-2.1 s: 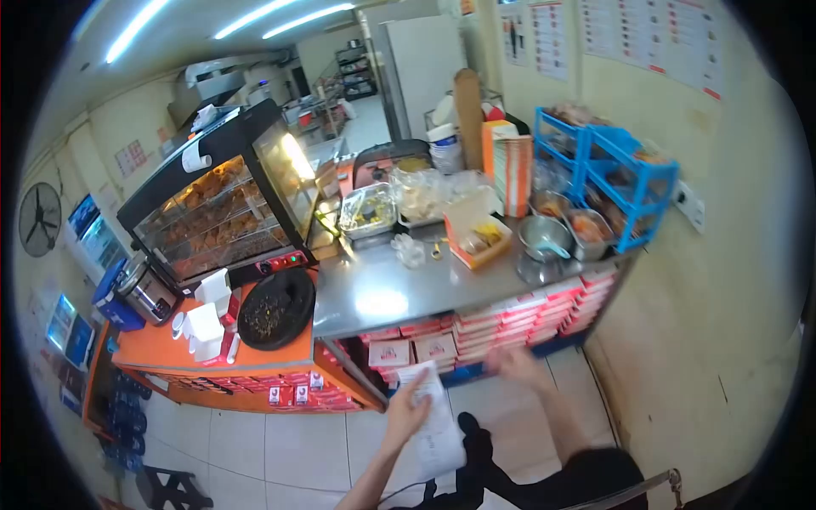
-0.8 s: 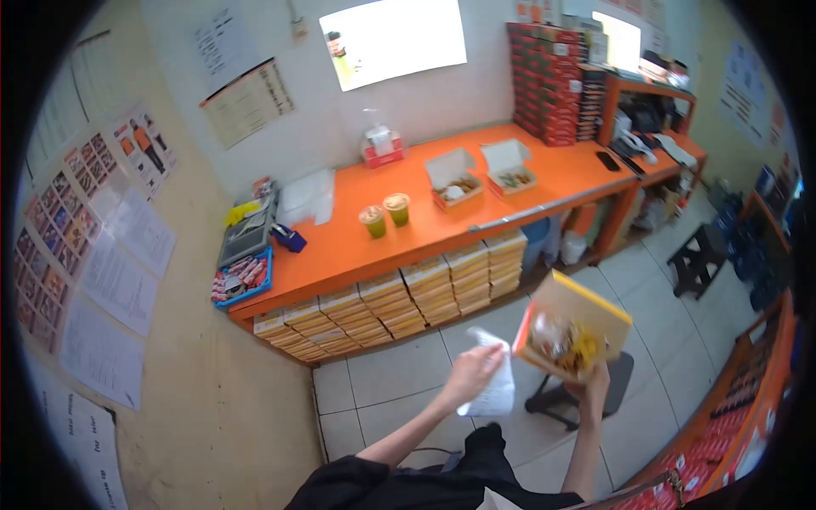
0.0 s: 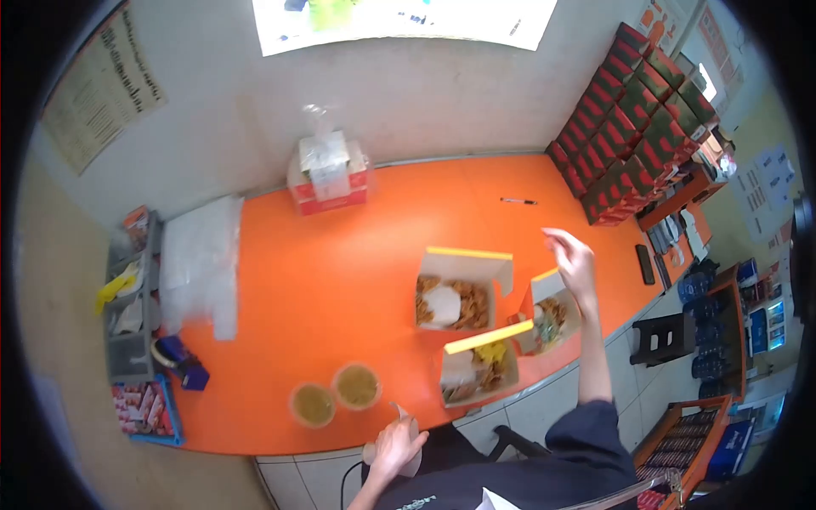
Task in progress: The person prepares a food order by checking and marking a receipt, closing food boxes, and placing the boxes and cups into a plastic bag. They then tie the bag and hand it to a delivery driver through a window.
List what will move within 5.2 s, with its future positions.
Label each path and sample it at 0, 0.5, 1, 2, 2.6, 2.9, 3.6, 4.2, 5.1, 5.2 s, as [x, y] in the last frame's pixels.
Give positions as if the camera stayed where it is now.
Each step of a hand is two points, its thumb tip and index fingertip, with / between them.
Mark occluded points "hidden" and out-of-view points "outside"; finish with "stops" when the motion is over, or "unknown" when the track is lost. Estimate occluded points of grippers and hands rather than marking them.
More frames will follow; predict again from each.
long white order receipt with pen marks: [405, 446] [447, 391] [457, 390] [426, 378] [426, 379] [418, 365] [423, 373] [412, 360] stops
ballpoint pen: [518, 200] [504, 177] [494, 231] [451, 387] [468, 378] [463, 370] hidden hidden hidden hidden
tied clear plastic bag of food boxes: [328, 172] [328, 172] [328, 172] [328, 172] [328, 172] [328, 172] [328, 172] [332, 184] [345, 219] [343, 215]
left hand: [428, 434]/[412, 416] [443, 374]/[441, 368] [468, 397]/[442, 360] [431, 393]/[407, 366] [427, 394]/[404, 365] [422, 381]/[408, 360] stops
right hand: [557, 242]/[549, 230] [509, 182]/[505, 178] [492, 418]/[474, 387] [438, 382]/[453, 387] [450, 378]/[466, 383] [435, 372]/[455, 374] [400, 294]/[384, 292] [340, 192]/[331, 184] [360, 243]/[367, 240] [357, 237]/[363, 234]

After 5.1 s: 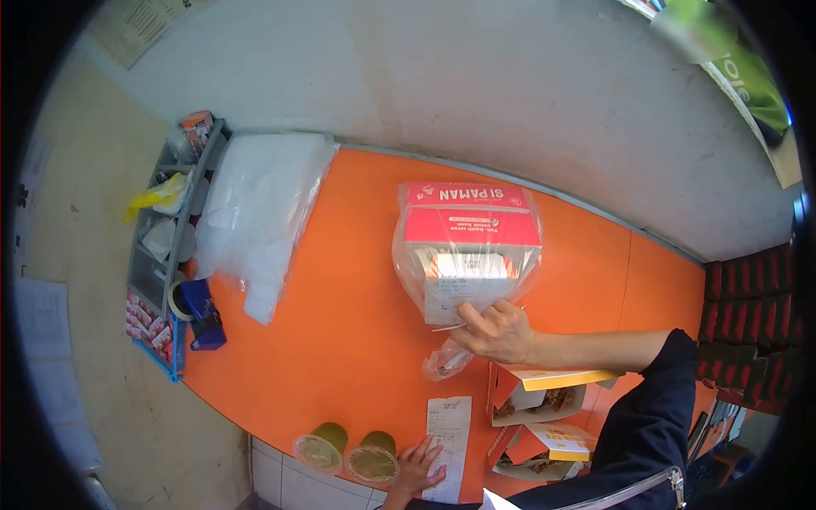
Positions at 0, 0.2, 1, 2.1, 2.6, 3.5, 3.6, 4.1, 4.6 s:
left hand: [444, 466]/[441, 449] [443, 465]/[440, 447] [444, 466]/[440, 449] outside unknown
right hand: [470, 330]/[481, 336] [472, 324]/[481, 329] [473, 305]/[480, 307] outside outside unknown

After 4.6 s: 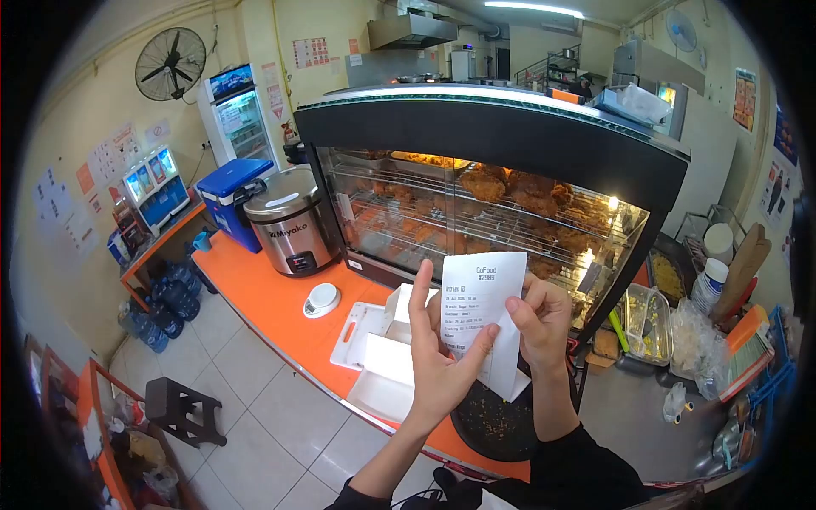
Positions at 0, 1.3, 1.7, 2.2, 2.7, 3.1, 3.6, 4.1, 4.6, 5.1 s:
short white GoFood receipt: [483, 319] [569, 169] hidden hidden hidden hidden hidden hidden hidden hidden
left hand: [495, 330]/[421, 264] [451, 328]/[378, 289] [353, 380]/[306, 355] outside unknown
right hand: [507, 301]/[524, 321] [605, 125]/[605, 123] [440, 291]/[437, 286] [239, 391]/[235, 381] unknown

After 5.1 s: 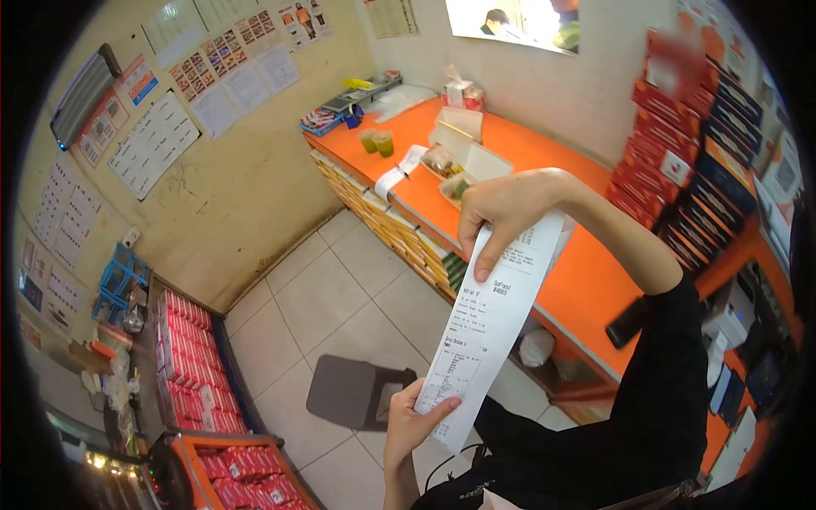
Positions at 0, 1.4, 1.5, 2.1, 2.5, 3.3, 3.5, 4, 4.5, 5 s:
very long white receipt strip: [495, 312] [373, 67] [374, 64] [365, 61] [365, 63] [403, 67] [405, 69] [372, 74] [326, 84] [332, 81]
left hand: [458, 400]/[450, 383] [354, 99]/[358, 100] [357, 96]/[361, 97] [348, 94]/[352, 93] [345, 97]/[351, 95] [409, 71]/[412, 75] [408, 74]/[411, 78] [372, 85]/[370, 86] [326, 92]/[326, 92] [341, 130]/[341, 130]
right hand: [483, 282]/[479, 266] [378, 52]/[383, 51] [380, 49]/[385, 48] [372, 44]/[379, 44] [371, 47]/[377, 48] [406, 62]/[413, 67] [412, 64]/[420, 70] [371, 78]/[378, 79] [328, 87]/[333, 89] [346, 121]/[358, 113]

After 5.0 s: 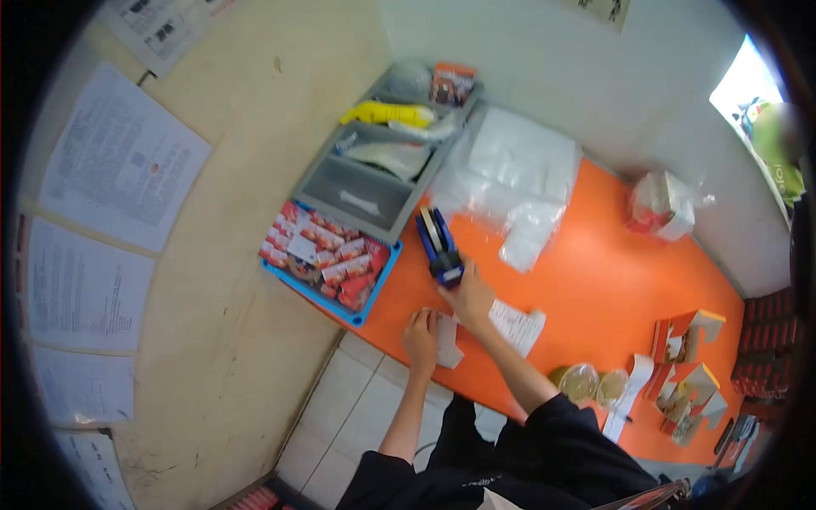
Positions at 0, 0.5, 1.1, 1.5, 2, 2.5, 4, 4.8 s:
very long white receipt strip: [516, 326] [516, 326] [592, 357] [625, 348] hidden hidden [476, 365] [476, 365]
torn-off white receipt piece: [445, 340] [454, 312] stops
blue tape dispenser: [440, 249] [439, 269] [439, 269] [439, 269] [439, 269] [439, 269] [436, 257] [446, 281]
left hand: [436, 318]/[432, 311] [438, 311]/[418, 295] [454, 400]/[454, 381] [493, 426]/[490, 404] unknown
right hand: [440, 288]/[465, 252] [459, 304]/[485, 267] [687, 296]/[692, 270] [733, 180]/[735, 171] unknown

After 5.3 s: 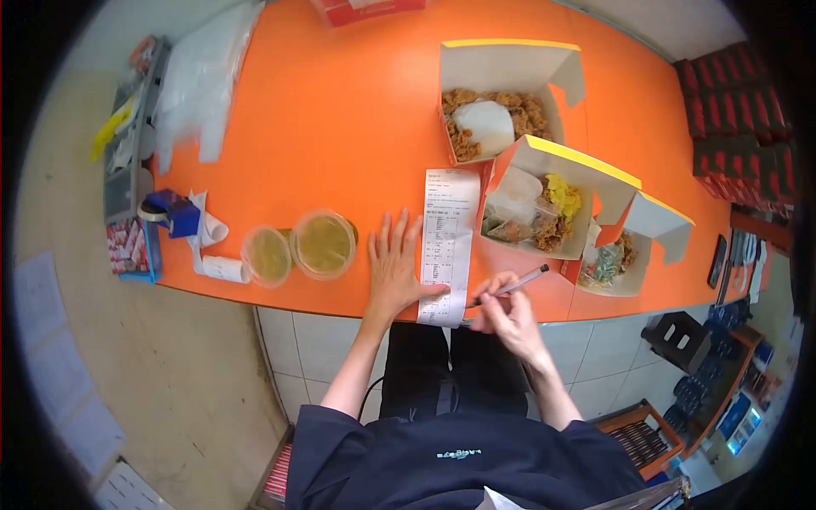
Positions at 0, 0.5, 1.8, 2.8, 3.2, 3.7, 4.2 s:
long white order receipt with pen marks: [447, 246] [433, 238] [442, 238] [429, 227] [429, 228] [441, 219] [440, 222]
ballpoint pen: [510, 287] [484, 270] [487, 289] [477, 272] [481, 291] [495, 275] [487, 296]
left hand: [442, 290]/[418, 218] [437, 290]/[415, 224] [440, 275]/[418, 226] [432, 268]/[403, 216] [426, 283]/[407, 219] [431, 286]/[416, 233] [431, 294]/[416, 232]
right hand: [477, 295]/[484, 291] [444, 251]/[459, 264] [447, 264]/[464, 276] [430, 247]/[445, 260] [435, 264]/[453, 276] [448, 261]/[467, 275] [444, 269]/[459, 285]

